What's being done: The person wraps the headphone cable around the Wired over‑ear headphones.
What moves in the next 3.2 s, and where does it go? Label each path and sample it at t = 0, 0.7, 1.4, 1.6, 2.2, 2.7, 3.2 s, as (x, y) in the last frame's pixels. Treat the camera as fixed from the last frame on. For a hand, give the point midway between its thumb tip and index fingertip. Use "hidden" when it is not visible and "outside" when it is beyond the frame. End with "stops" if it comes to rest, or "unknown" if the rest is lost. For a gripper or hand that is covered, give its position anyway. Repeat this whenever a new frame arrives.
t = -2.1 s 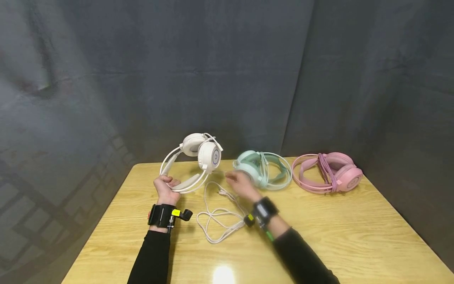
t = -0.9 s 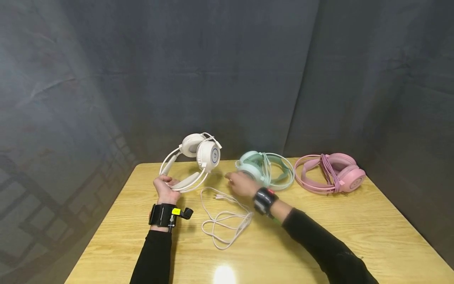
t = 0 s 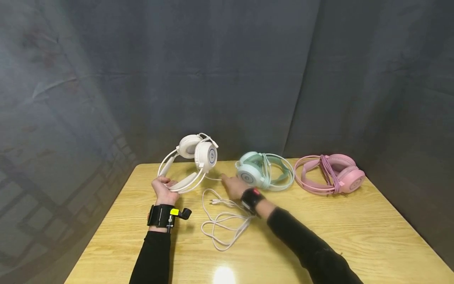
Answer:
white wired over-ear headphones: (189, 163) (196, 163) (205, 164) stops
left hand: (166, 182) (170, 180) (179, 179) (176, 179) (174, 180) (180, 178) (178, 176)
right hand: (226, 185) (226, 189) (226, 185) (231, 187) (232, 186) (236, 178) (227, 161)

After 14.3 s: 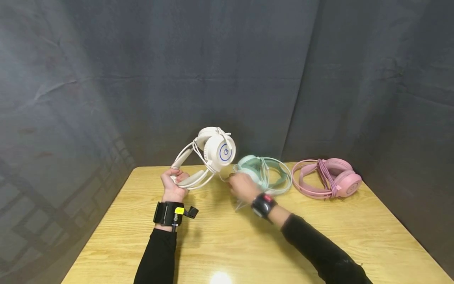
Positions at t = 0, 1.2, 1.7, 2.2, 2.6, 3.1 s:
right hand: (233, 187) (224, 193) (229, 189) (230, 186) (230, 185) (228, 178)

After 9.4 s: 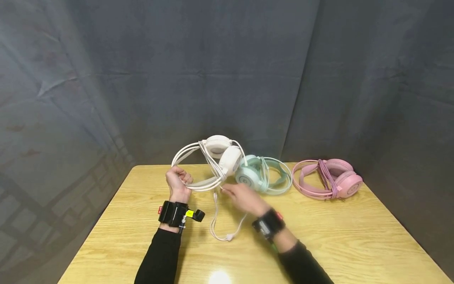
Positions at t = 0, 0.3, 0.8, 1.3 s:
white wired over-ear headphones: (209, 162) (209, 162) (203, 160) (198, 159)
right hand: (224, 195) (226, 193) (230, 186) (231, 181)

